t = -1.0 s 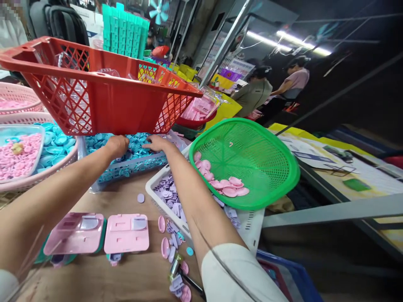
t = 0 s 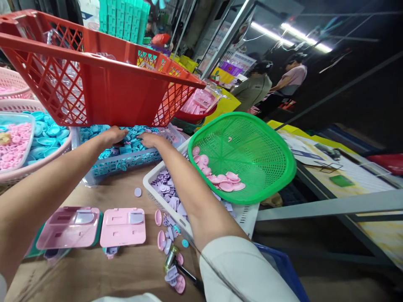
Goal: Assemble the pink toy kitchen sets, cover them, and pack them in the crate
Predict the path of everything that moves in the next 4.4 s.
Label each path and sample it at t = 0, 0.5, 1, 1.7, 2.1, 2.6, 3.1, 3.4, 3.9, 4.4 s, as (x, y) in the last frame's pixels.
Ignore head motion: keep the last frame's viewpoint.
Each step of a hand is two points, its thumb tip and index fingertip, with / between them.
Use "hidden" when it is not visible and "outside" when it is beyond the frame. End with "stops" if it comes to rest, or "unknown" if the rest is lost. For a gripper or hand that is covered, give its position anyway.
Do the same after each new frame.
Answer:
blue rectangular toy part: hidden hidden hidden hidden hidden (159, 267) (149, 273) (143, 281) (122, 211) (120, 214)
blue rectangular toy part: hidden hidden hidden hidden hidden (130, 204) (101, 272) (99, 282) (96, 284) (96, 284)
blue rectangular toy part: hidden hidden hidden hidden hidden (117, 181) (92, 263) (89, 276) (76, 277) (76, 277)
left hand: (131, 134)/(127, 138) (130, 146)/(124, 141) (128, 150)/(123, 147) (124, 145)/(125, 141) (131, 143)/(130, 140) (137, 217)/(143, 196) (90, 290)/(103, 266) outside/(110, 284) (115, 218)/(112, 209) (117, 211)/(110, 204)
right hand: (142, 143)/(137, 140) (143, 136)/(147, 139) (139, 139)/(136, 136) (130, 139)/(131, 139) (140, 136)/(135, 133) (157, 253)/(146, 254) (148, 282)/(141, 265) (140, 290)/(134, 277) (117, 206)/(118, 209) (115, 207)/(113, 208)

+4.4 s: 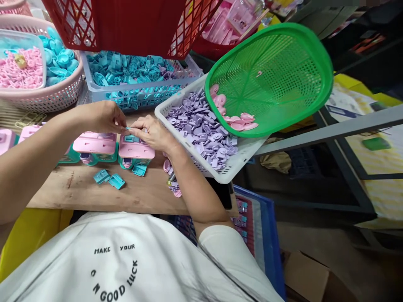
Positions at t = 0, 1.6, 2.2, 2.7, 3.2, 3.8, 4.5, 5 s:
blue rectangular toy part: (117, 181) (88, 131) (89, 135) stops
blue rectangular toy part: (101, 177) (101, 177) (101, 177) (102, 181) (98, 182) (25, 148) (42, 137) (45, 139)
right hand: (127, 130)/(125, 133) (86, 133)/(88, 130) (87, 136)/(93, 135) (100, 184)/(98, 180) (95, 186)/(95, 179) (20, 155)/(24, 146) (39, 137)/(46, 139) (40, 136)/(50, 137)

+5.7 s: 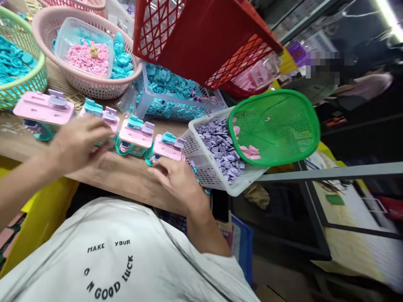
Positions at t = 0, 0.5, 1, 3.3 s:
blue rectangular toy part: hidden (153, 169) (107, 169) (42, 110)
left hand: (114, 145)/(115, 139) (144, 181)/(150, 175) (106, 168)/(110, 173) outside
right hand: (147, 167)/(150, 166) (154, 177)/(155, 173) (115, 168)/(111, 164) (14, 84)/(17, 78)

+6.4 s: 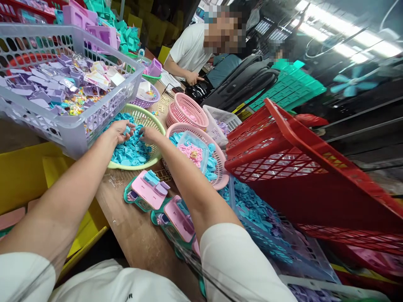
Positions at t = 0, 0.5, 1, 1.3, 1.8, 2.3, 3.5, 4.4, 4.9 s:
bunch of blue toy discs: hidden (127, 128) (130, 130) (131, 129) (128, 129) (127, 131) (127, 130) (127, 131) (144, 170)
right hand: (141, 138)/(138, 135) (135, 147)/(131, 144) (133, 129)/(133, 129) (138, 136)/(136, 133) (136, 142)/(135, 138) (134, 143)/(130, 139) (135, 140)/(131, 138) (131, 146)/(133, 143) (209, 226)/(208, 221)

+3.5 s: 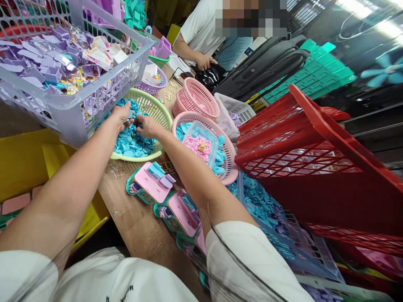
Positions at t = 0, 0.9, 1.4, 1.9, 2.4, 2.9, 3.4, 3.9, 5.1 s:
bunch of blue toy discs: (129, 118) (129, 119) (146, 159) (167, 209) (195, 273) (200, 284) (198, 290) stops
small blue toy disc: hidden hidden (229, 228) outside outside outside outside outside outside
left hand: (130, 100)/(134, 110) (132, 101)/(134, 110) (137, 96)/(136, 114) unknown
right hand: (137, 129)/(133, 127) (133, 135)/(135, 132) (221, 226)/(218, 220) outside outside outside outside outside outside

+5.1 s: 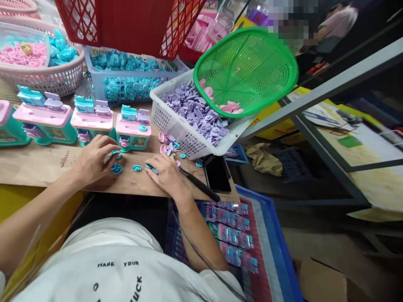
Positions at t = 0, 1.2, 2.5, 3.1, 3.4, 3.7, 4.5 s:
bunch of blue toy discs: (117, 168) (117, 168) (117, 168) (117, 168) (115, 165) (111, 159) (111, 159)
small blue toy disc: (151, 169) (101, 119) (102, 122) (102, 122) (102, 122) (102, 122) hidden
small blue toy disc: (137, 168) (137, 168) (137, 168) (115, 150) (155, 172) (152, 167) (146, 119)
left hand: (119, 155)/(122, 153) (99, 122)/(101, 124) (108, 153)/(113, 139) (112, 146)/(111, 149) (120, 156)/(122, 152) (136, 164)/(144, 157) (143, 120)/(146, 120)
right hand: (146, 169)/(144, 168) (103, 119)/(103, 122) (127, 151)/(125, 146) (107, 149)/(102, 147) (145, 167)/(142, 163) (146, 167)/(145, 163) (148, 119)/(144, 120)

